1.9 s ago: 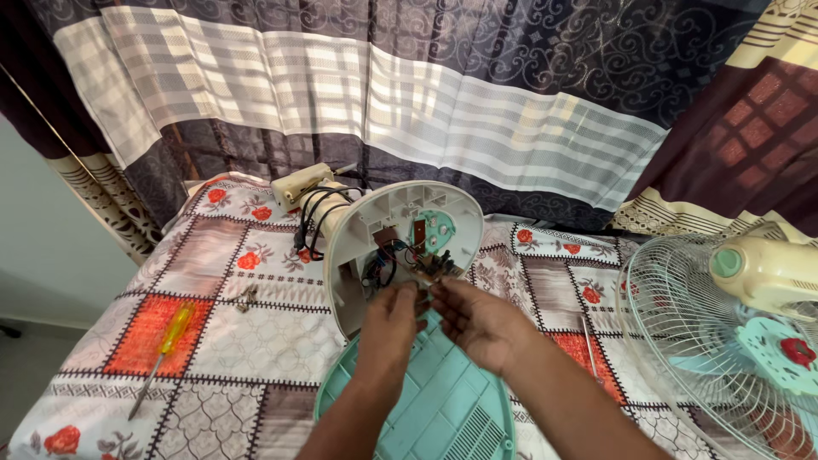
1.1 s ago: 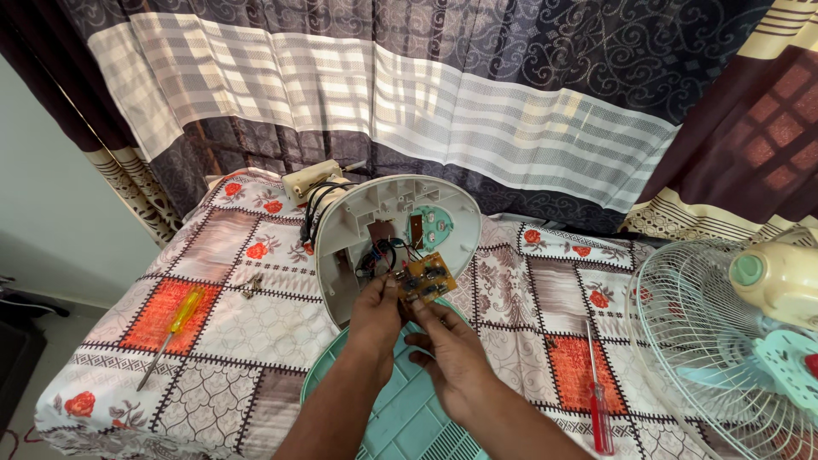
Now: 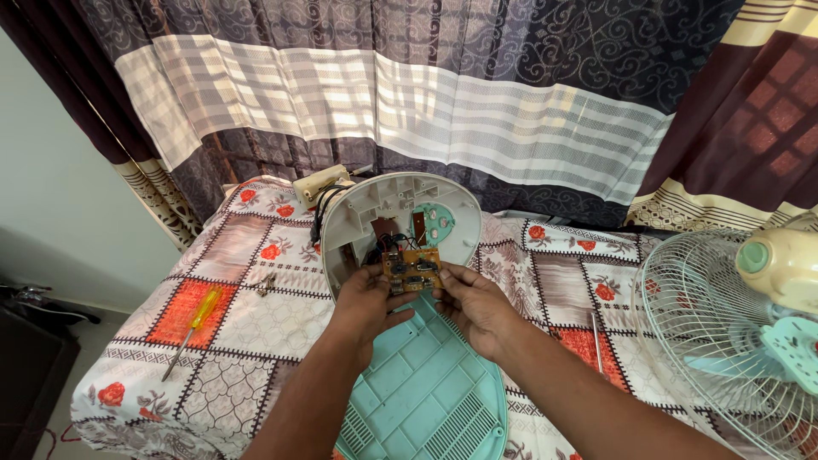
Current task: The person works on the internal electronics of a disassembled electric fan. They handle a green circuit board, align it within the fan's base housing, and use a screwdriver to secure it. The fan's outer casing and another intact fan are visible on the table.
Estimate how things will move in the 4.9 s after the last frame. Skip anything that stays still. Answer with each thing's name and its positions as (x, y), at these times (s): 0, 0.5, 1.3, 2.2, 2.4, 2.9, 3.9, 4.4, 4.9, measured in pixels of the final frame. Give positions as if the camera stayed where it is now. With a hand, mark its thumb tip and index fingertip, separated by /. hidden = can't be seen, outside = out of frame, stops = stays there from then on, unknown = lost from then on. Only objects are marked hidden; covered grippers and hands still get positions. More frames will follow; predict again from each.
green and brown circuit board: (412, 270) (409, 271) (415, 259) (411, 248) (409, 252) (408, 256) (415, 254) (418, 255) (437, 233)
left hand: (383, 277)/(389, 269) (378, 280)/(384, 270) (386, 266)/(395, 257) (381, 267)/(384, 251) (380, 271)/(385, 258) (378, 274)/(383, 261) (384, 254)/(390, 251) (389, 253)/(395, 251) (389, 251)/(398, 247)
right hand: (444, 273)/(434, 268) (441, 275)/(432, 268) (448, 262)/(437, 259) (444, 252)/(435, 247) (443, 256)/(433, 253) (442, 275)/(445, 252) (425, 276)/(424, 241) (434, 273)/(426, 242) (447, 249)/(458, 223)

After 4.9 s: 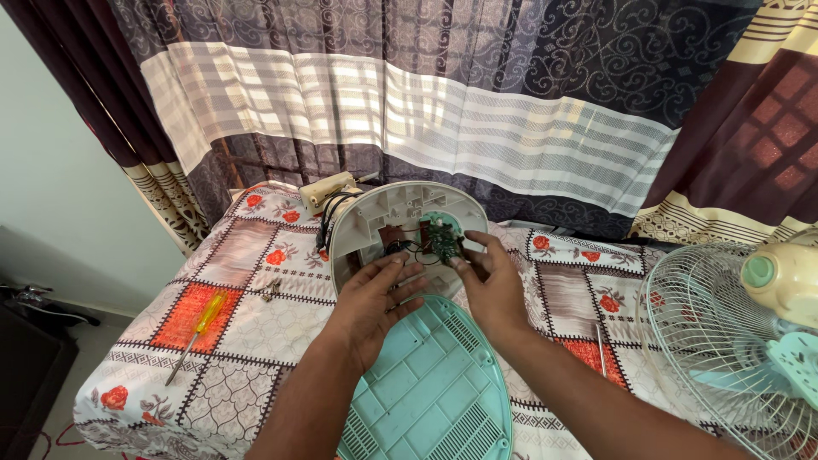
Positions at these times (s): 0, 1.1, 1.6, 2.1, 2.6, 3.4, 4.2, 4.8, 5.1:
green and brown circuit board: (445, 243) (442, 255) (441, 270) (444, 259) (421, 282) (432, 273) (449, 248) stops
left hand: (397, 260)/(406, 256) (387, 265)/(395, 261) (407, 279)/(400, 270) (419, 274)/(411, 265) (405, 283)/(393, 267) (417, 278)/(401, 254) (433, 264)/(420, 250) (434, 264)/(425, 254) (435, 264)/(426, 254)
right hand: (454, 260)/(466, 234) (456, 271)/(462, 248) (453, 290)/(457, 263) (459, 274)/(462, 248) (440, 303)/(437, 274) (442, 293)/(447, 269) (463, 260)/(464, 253) stops

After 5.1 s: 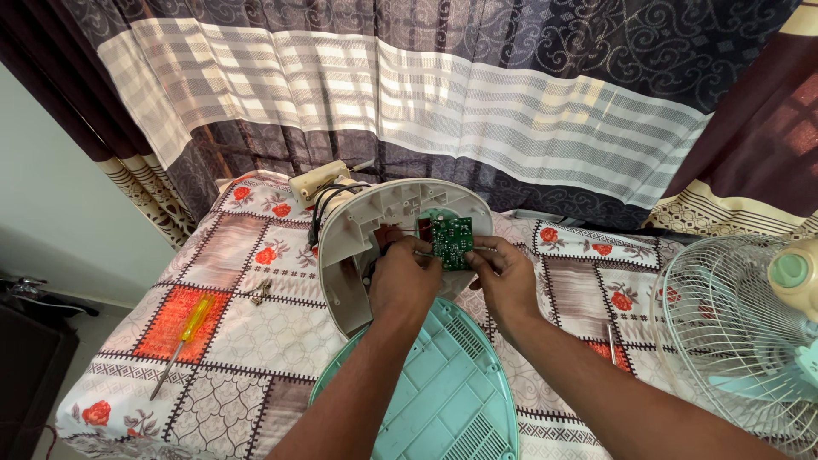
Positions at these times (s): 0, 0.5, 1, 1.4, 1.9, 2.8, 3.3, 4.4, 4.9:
left hand: (438, 262)/(428, 251) (435, 244)/(423, 233) (436, 251)/(423, 243) (433, 246)/(417, 238) (430, 243)/(412, 231) (429, 235)/(414, 233) (431, 236)/(419, 232) (436, 296)/(442, 232) (436, 292)/(443, 229)
right hand: (469, 255)/(465, 244) (469, 253)/(464, 241) (469, 260)/(469, 250) (464, 257)/(464, 249) (462, 253)/(460, 246) (461, 243)/(465, 237) (463, 246)/(464, 241) (483, 297)/(487, 291) (579, 348)/(586, 344)

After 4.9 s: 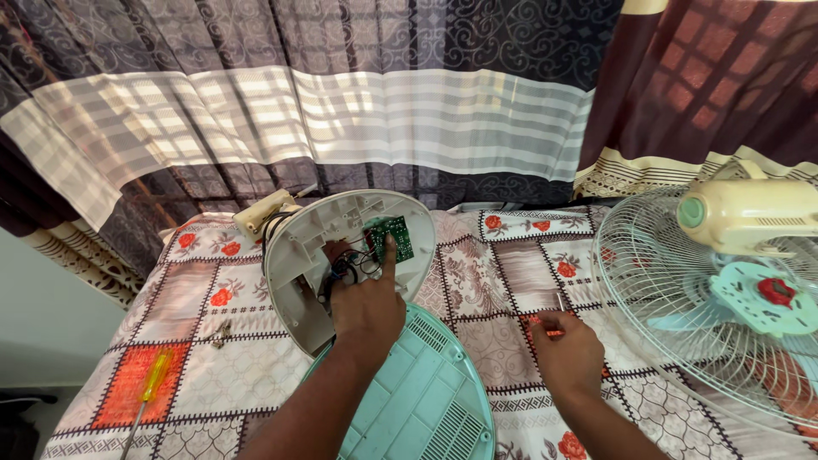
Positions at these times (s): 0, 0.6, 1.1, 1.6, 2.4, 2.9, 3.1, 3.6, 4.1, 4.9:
left hand: (392, 298)/(388, 238) (397, 275)/(392, 239) (393, 257)/(379, 229) (391, 257)/(377, 229) (391, 256)/(376, 231) (392, 253)/(377, 232) (393, 252)/(374, 228) (396, 249)/(374, 230) (398, 258)/(373, 226) (400, 246)/(378, 225)
right hand: (533, 322)/(540, 318) (520, 330)/(531, 330) (520, 330)/(530, 329) (503, 307)/(516, 305) (409, 244)/(413, 239) (410, 242)/(411, 238) (409, 241)/(407, 239) (412, 243)/(409, 240) (410, 242)/(408, 241) (414, 254)/(414, 246)

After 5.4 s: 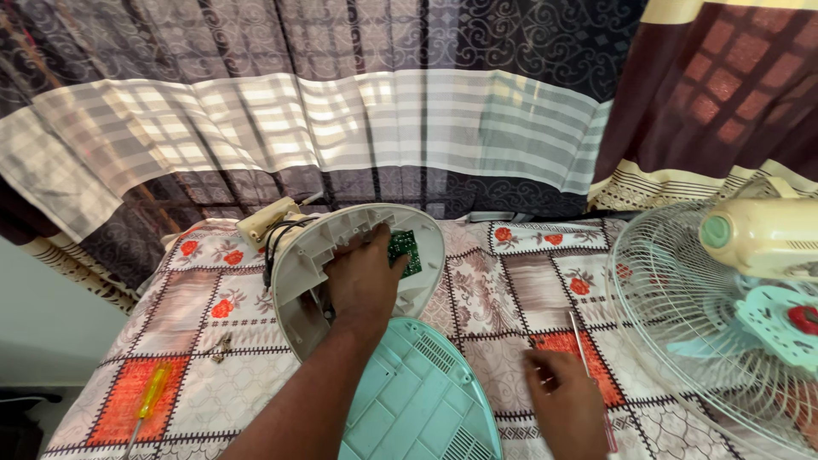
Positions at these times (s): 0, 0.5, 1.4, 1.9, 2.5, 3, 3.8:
right hand: (527, 366)/(530, 353) (534, 351)/(534, 336) (433, 269)/(429, 266) (422, 259)/(418, 258) (422, 259)/(420, 253) (418, 258)/(420, 250) (411, 258)/(412, 252)

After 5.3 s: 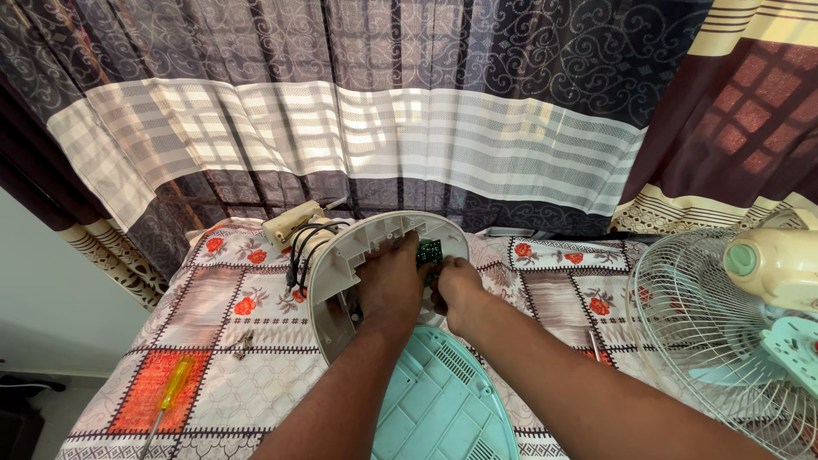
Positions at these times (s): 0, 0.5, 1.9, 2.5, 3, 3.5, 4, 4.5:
right hand: (447, 258)/(433, 270) (454, 259)/(432, 271) (442, 263)/(447, 271) (448, 258)/(452, 271) (465, 264)/(450, 287) (446, 273)/(453, 261) (443, 266)/(450, 267) (446, 260)/(451, 266)

